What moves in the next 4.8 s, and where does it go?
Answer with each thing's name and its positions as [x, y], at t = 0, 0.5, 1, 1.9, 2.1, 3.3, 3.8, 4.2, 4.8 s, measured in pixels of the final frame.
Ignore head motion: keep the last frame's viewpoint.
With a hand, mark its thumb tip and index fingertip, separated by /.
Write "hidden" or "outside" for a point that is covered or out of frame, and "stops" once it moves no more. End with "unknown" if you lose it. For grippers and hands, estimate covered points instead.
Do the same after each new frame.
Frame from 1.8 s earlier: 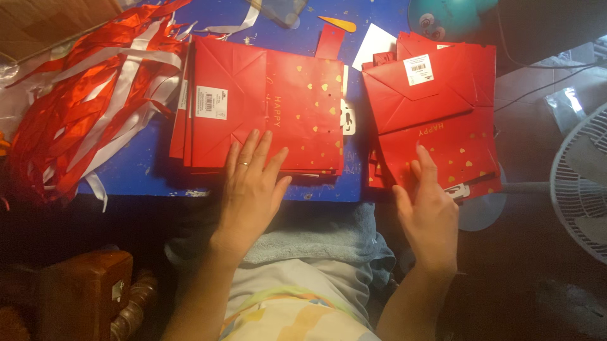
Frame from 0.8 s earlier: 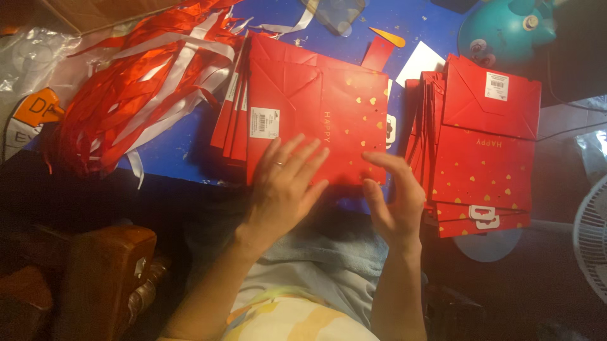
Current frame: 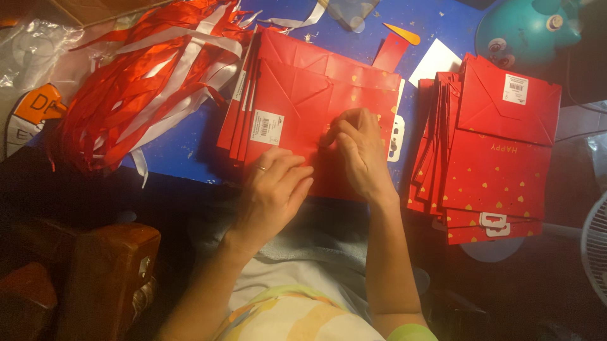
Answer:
left hand: [310, 182]/[309, 170] [323, 202]/[313, 179] [320, 195]/[316, 172] [325, 196]/[321, 160] [323, 197]/[319, 167] [324, 195]/[321, 155] [323, 194]/[316, 171] stops
right hand: [343, 134]/[328, 142] [337, 136]/[329, 142] [334, 138]/[335, 142] [332, 138]/[329, 137] [334, 141]/[329, 140] [331, 139]/[330, 137] [341, 137]/[335, 139] [346, 139]/[330, 138] [339, 144]/[320, 131]

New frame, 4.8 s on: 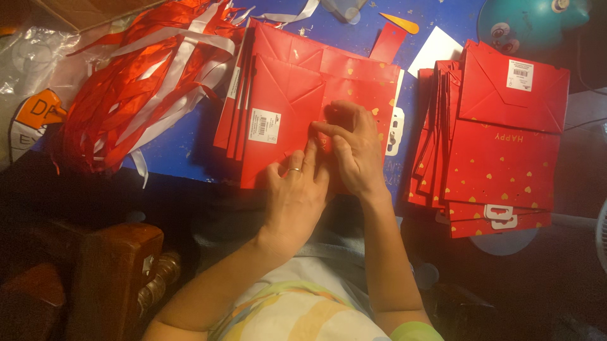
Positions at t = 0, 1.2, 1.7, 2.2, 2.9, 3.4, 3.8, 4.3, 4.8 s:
red paper gift bag with gold hearts: [318, 128] [318, 128] [317, 111] [332, 109] [335, 116] [335, 118] [324, 118] [305, 129] hidden
stack of red paper gift bags: [305, 105] [305, 105] [309, 109] [325, 109] [325, 119] [327, 119] [310, 120] [295, 115] [300, 99]
left hand: [323, 189]/[314, 167] [322, 194]/[322, 146] [317, 184]/[306, 140] [296, 144]/[259, 94] [318, 158]/[299, 120] [328, 178]/[299, 123] [321, 183]/[299, 125] [319, 194]/[297, 142] [325, 177]/[300, 136]
right hand: [336, 139]/[318, 126] [343, 136]/[335, 112] [360, 161]/[396, 126] [366, 143]/[395, 112] [406, 138]/[395, 128] [399, 150]/[394, 138] [381, 138]/[382, 124] [365, 170]/[378, 129] [385, 193]/[382, 131]

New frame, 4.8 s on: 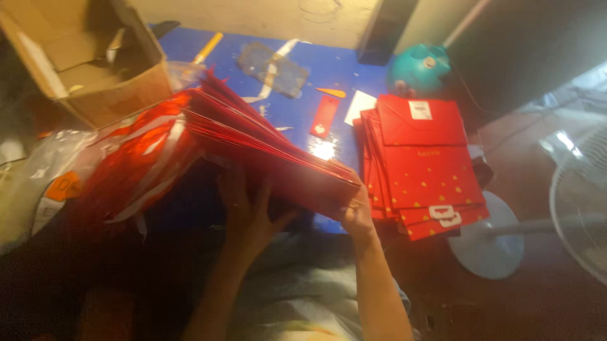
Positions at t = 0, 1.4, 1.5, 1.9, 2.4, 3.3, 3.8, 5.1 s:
red paper gift bag with gold hearts: hidden hidden hidden hidden hidden [167, 171] [167, 170] [287, 173]
stack of red paper gift bags: [266, 152] [250, 137] [252, 138] [251, 157] [256, 167] [168, 175] [167, 173] [288, 178]
left hand: [296, 209]/[266, 174] [329, 190]/[320, 141] [328, 189]/[319, 141] [321, 190]/[334, 173] [327, 196]/[344, 171] [253, 205]/[253, 192] [260, 217]/[264, 206] [323, 235]/[328, 207]
right hand: [342, 208]/[334, 165] [301, 205]/[333, 157] [305, 204]/[338, 156] [321, 198]/[328, 181] [331, 193]/[333, 183] [216, 153]/[216, 155] [225, 156]/[227, 146] [376, 184]/[408, 164]

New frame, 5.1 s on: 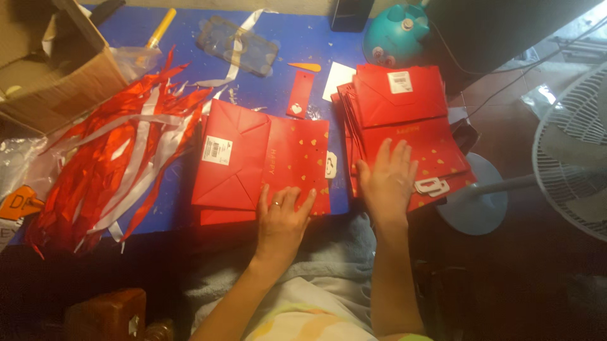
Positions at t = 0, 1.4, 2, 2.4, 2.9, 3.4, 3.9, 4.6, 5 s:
red paper gift bag with gold hearts: [408, 125] [277, 154] stops
left hand: [310, 219]/[313, 191] [310, 191]/[307, 160] [311, 191]/[302, 162] [295, 193]/[290, 185] [287, 192]/[283, 182] [288, 192]/[283, 181] [288, 192]/[282, 183] [285, 193]/[284, 179] [287, 195]/[285, 177]
right hand: [360, 160]/[392, 137] [424, 68]/[421, 64] [436, 37]/[440, 34] [401, 46]/[403, 48] [295, 145]/[287, 155] [294, 146]/[287, 157] [293, 149]/[284, 157] [287, 154]/[281, 158] [290, 155]/[280, 158]

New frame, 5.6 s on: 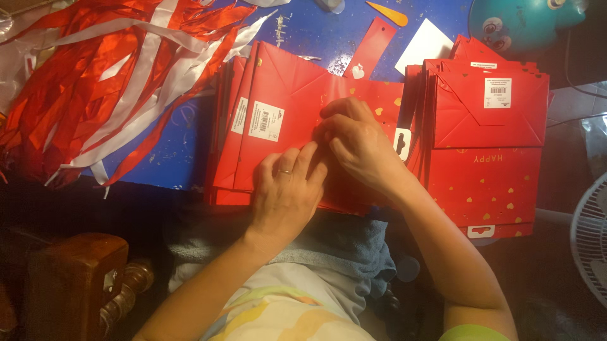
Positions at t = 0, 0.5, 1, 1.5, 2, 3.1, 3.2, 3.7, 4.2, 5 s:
red paper gift bag with gold hearts: [487, 148] [487, 148] [487, 148] [487, 148] [483, 151] [317, 129] stops
left hand: [316, 181]/[319, 160] [318, 180]/[319, 161] [317, 177]/[316, 157] [319, 175]/[324, 140] [320, 176]/[324, 143] [332, 239]/[349, 229] [335, 218]/[349, 205] [330, 190]/[340, 173] [330, 190]/[340, 172] [326, 192]/[328, 169]
right hand: [336, 139]/[323, 135] [322, 132]/[330, 118] [323, 123]/[324, 112] [411, 132]/[469, 92] [416, 146]/[464, 114] [339, 187]/[331, 172] [377, 153]/[377, 149] outside outside [353, 129]/[342, 126]

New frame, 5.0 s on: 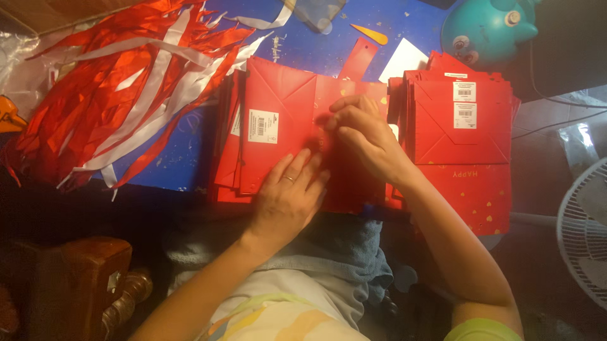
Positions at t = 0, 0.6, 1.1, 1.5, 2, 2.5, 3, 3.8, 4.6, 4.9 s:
left hand: [321, 191]/[322, 169] [309, 186]/[310, 167] [311, 190]/[311, 168] [311, 193]/[312, 168] [310, 191]/[310, 170] [309, 190]/[305, 177] [308, 191]/[307, 174] [308, 181]/[310, 147] [318, 185]/[315, 148] [317, 188]/[315, 156]
right hand: [344, 131]/[334, 129] [335, 140]/[314, 139] [331, 139]/[312, 141] [330, 140]/[312, 140] [329, 141]/[309, 140] [328, 141]/[308, 138] [325, 144]/[307, 135] [332, 141]/[312, 119] [395, 138]/[427, 105] [406, 160]/[431, 138]

